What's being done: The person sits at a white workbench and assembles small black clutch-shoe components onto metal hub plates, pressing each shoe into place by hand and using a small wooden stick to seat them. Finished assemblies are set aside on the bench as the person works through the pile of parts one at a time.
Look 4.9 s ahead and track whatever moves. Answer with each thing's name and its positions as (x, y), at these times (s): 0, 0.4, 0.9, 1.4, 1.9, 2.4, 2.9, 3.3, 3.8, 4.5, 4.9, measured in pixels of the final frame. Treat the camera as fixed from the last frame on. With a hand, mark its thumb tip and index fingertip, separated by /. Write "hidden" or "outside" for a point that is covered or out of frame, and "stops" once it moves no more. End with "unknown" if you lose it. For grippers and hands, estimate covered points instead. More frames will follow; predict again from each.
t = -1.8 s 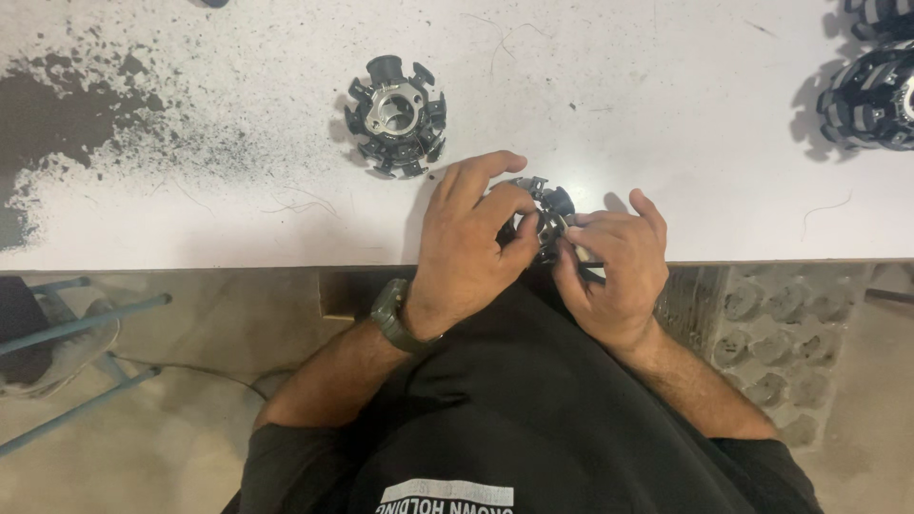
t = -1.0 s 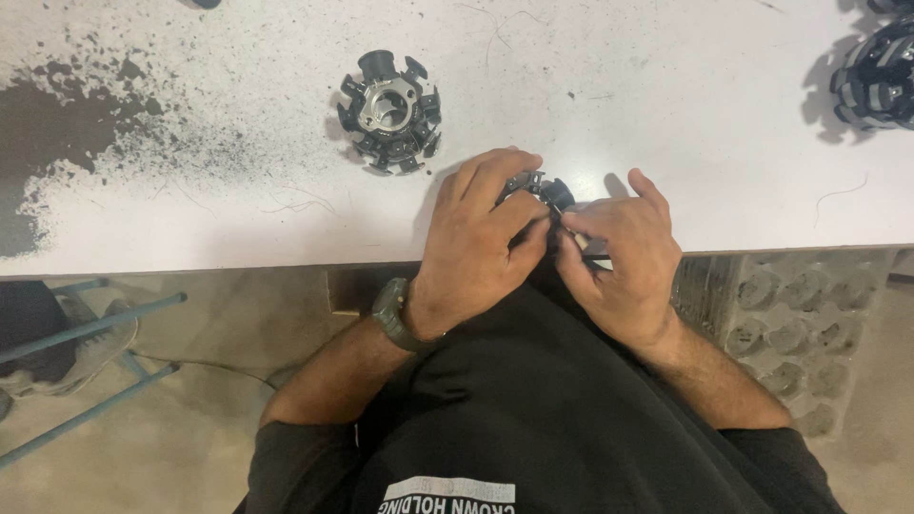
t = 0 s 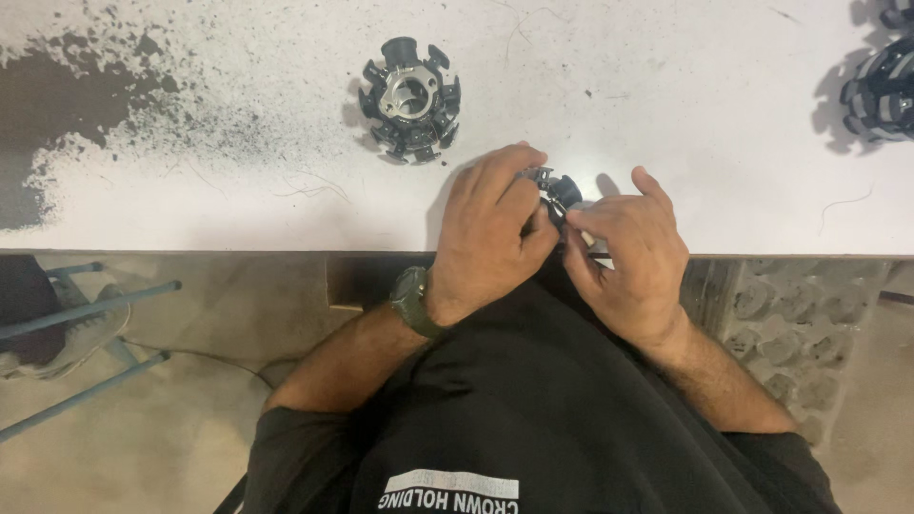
black stator with metal hub: (538, 210) (543, 211) (539, 212) (539, 212) (542, 211) (560, 219) (560, 221) (560, 223) (556, 230) (570, 212) (734, 98)
small blade with taped handle: (587, 236) (604, 220) (599, 223) (607, 217) (611, 208) (606, 238) (604, 233) (599, 246) (596, 246) (592, 225) (769, 106)
left hand: (539, 205)/(531, 192) (549, 230)/(539, 190) (555, 237)/(538, 215) (533, 210)/(520, 183) (533, 197)/(541, 184) (546, 202)/(551, 182) (545, 233)/(548, 215) (546, 205)/(549, 187) (534, 226)/(539, 209) (549, 243)/(541, 198) (466, 142)/(410, 11)
right hand: (571, 229)/(577, 218) (590, 212)/(605, 198) (583, 218)/(598, 205) (587, 211)/(601, 196) (590, 204)/(602, 189) (583, 225)/(598, 218) (583, 222)/(598, 214) (577, 233)/(593, 226) (575, 234)/(588, 229) (583, 219)/(591, 209) (746, 109)/(773, 93)

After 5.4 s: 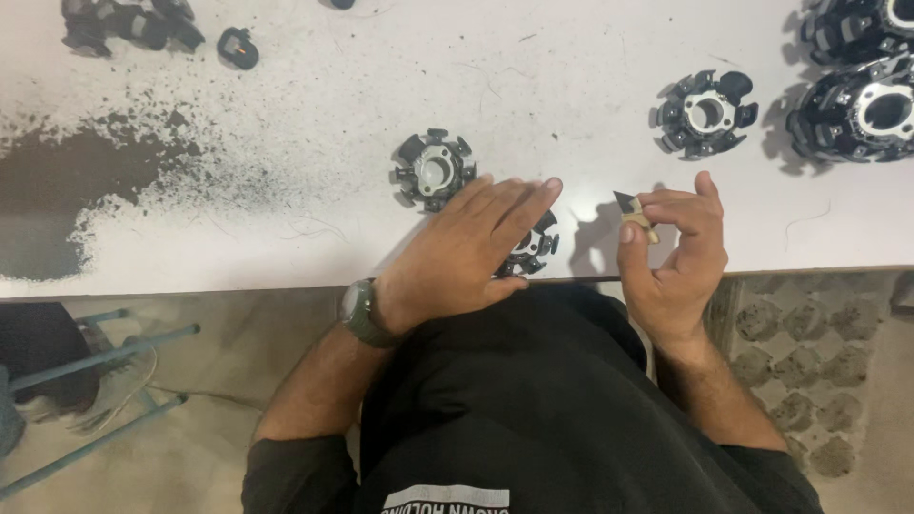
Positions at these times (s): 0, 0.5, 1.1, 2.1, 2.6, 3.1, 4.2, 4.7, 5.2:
black stator with metal hub: (517, 240) (514, 237) (509, 243) (509, 236) (511, 235) (510, 236) (514, 245) (528, 252) (530, 253)
small blade with taped handle: (634, 213) (571, 249) (564, 254) (555, 255) (554, 254) (555, 257) (565, 247) (563, 269) (562, 268)
left hand: (525, 290)/(558, 189) (521, 236)/(513, 217) (523, 252)/(524, 230) (512, 235)/(510, 221) (518, 234)/(510, 227) (508, 233)/(506, 218) (503, 233)/(505, 219) (512, 233)/(510, 221) (504, 252)/(506, 234)
right hand: (629, 223)/(651, 211) (555, 244)/(565, 231) (550, 250)/(557, 237) (543, 250)/(548, 236) (542, 249)/(545, 236) (541, 247)/(543, 237) (547, 241)/(556, 227) (547, 258)/(553, 247) (548, 259)/(553, 251)

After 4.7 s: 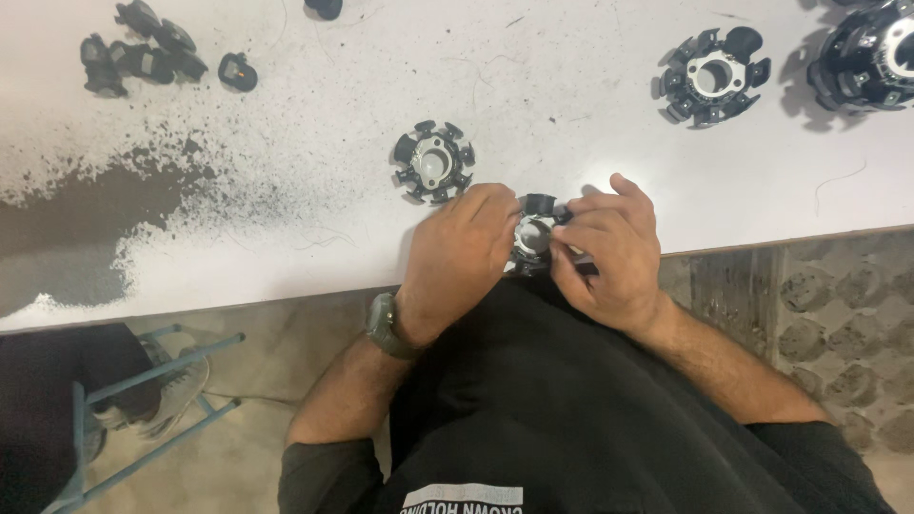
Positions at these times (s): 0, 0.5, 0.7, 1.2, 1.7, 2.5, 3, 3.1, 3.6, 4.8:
black stator with metal hub: (534, 236) (539, 236) (541, 235) (580, 171) (628, 104) stops
black stator with metal hub: (433, 161) (433, 161) (433, 161) (433, 161) (491, 210) (498, 213) stops
small blade with taped handle: (574, 250) (573, 249) (570, 249) (609, 180) (618, 174) (550, 226) (546, 224) (547, 223) (550, 227) (560, 232)
left hand: (516, 217)/(512, 205) (511, 237)/(511, 219) (515, 238)/(512, 220) (472, 184)/(424, 149) (480, 251)/(491, 161) (498, 216)/(494, 201) (508, 212)/(499, 204) (506, 210)/(497, 201) (498, 211)/(494, 203) (505, 217)/(496, 209)
right hand: (557, 240)/(560, 227) (559, 240)/(561, 231) (554, 240)/(556, 232) (594, 177)/(595, 167) (614, 180)/(621, 167) (538, 223)/(537, 208) (534, 218)/(533, 207) (536, 218)/(534, 207) (538, 221)/(537, 210) (545, 226)/(548, 217)

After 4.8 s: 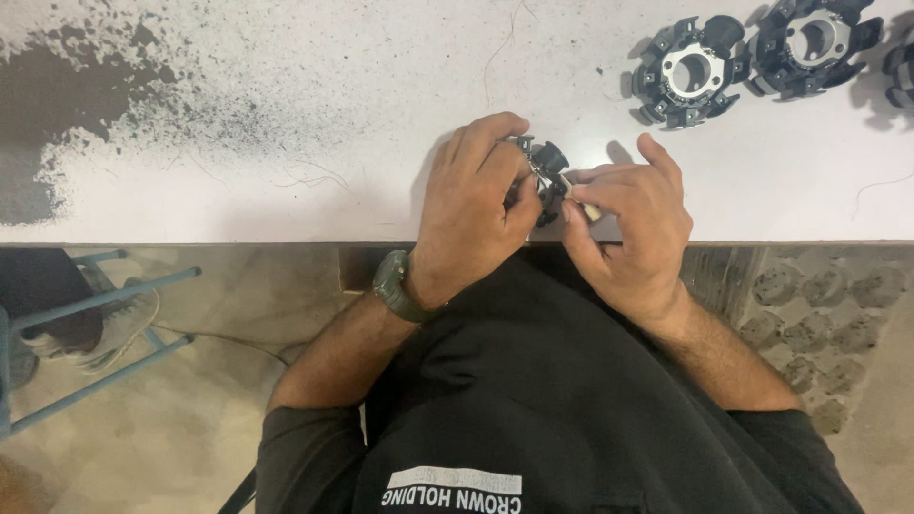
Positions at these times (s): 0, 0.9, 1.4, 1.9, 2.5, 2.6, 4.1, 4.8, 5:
black stator with metal hub: (526, 181) (523, 182) (528, 186) (530, 186) (529, 189) (529, 188) (531, 194) (534, 197) (541, 199)
small blade with taped handle: (588, 210) (583, 211) (577, 213) (578, 215) (599, 198) (605, 197) (596, 195) (596, 190) (594, 204)
left hand: (528, 184)/(521, 173) (527, 186)/(528, 170) (520, 184)/(523, 171) (520, 183)/(521, 170) (497, 164)/(531, 89) (510, 146)/(521, 73) (532, 176)/(533, 158) stops
right hand: (570, 200)/(580, 192) (568, 202)/(574, 192) (566, 200)/(562, 189) (564, 198)/(564, 191) (586, 190)/(594, 180) (587, 189)/(597, 177) (577, 187)/(587, 175) (577, 185)/(588, 174) (575, 196)/(585, 189)

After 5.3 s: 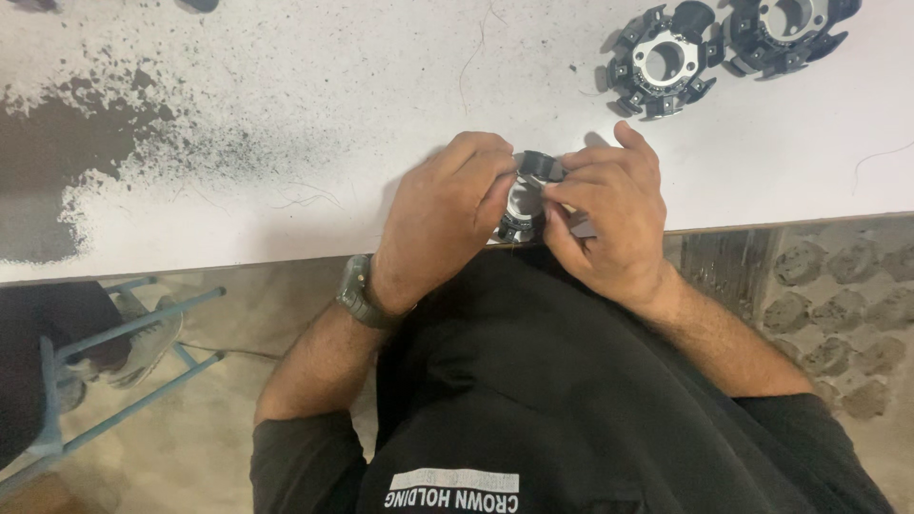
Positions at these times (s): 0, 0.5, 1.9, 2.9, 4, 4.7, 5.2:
black stator with metal hub: (523, 197) (524, 196) (676, 89) hidden hidden hidden hidden
small blade with taped handle: (567, 208) (570, 205) (799, 136) outside outside outside (569, 39)
left hand: (507, 176)/(509, 163) (505, 182)/(506, 167) (668, 168)/(700, 11) (839, 141)/(895, 51) (123, 1)/outside unknown
right hand: (552, 203)/(556, 191) (551, 197)/(554, 187) (796, 151)/(839, 139) outside (574, 8)/outside (589, 5)/outside (580, 46)/(586, 20)

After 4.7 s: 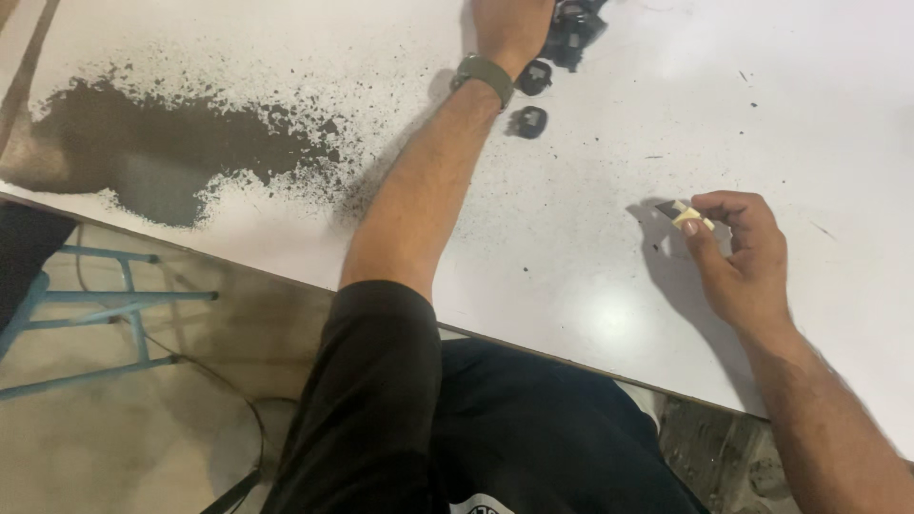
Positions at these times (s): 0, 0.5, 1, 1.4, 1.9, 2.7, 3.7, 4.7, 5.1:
black stator with metal hub: hidden hidden hidden (96, 143) (353, 101) (561, 320) (553, 327) stops
small blade with taped handle: (685, 216) (660, 239) (645, 230) (652, 224) (661, 223) (653, 319) (592, 357) stops
bunch of small black plastic parts: (484, 41) (584, 18) (584, 18) (584, 18) (584, 18) hidden hidden hidden hidden
right hand: (686, 224)/(700, 202) (668, 248)/(678, 232) (654, 241)/(660, 221) (656, 231)/(664, 214) (667, 234)/(678, 216) (654, 338)/(669, 330) (578, 349)/(592, 341) stops

